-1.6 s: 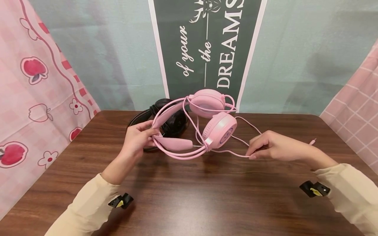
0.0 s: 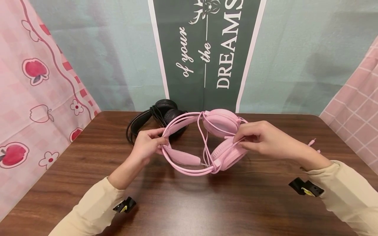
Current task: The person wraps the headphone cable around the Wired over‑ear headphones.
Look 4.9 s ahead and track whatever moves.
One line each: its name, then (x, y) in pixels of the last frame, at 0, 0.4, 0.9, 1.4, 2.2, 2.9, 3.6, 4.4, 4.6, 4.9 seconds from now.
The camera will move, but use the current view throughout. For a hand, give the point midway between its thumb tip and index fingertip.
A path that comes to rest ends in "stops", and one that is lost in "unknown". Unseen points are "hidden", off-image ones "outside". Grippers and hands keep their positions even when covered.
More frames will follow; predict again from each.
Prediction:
pink wired over-ear headphones: (206, 142) (206, 143) (205, 145) (207, 148) (207, 152) (207, 154) (211, 158) (222, 168) (224, 169) (225, 170)
left hand: (170, 136) (170, 138) (169, 139) (171, 141) (170, 143) (171, 143) (175, 146) (185, 149) stops
right hand: (241, 146) (248, 138) (258, 124) (268, 112) (273, 108) (273, 108) (268, 106) (245, 111) (244, 113) (245, 119)

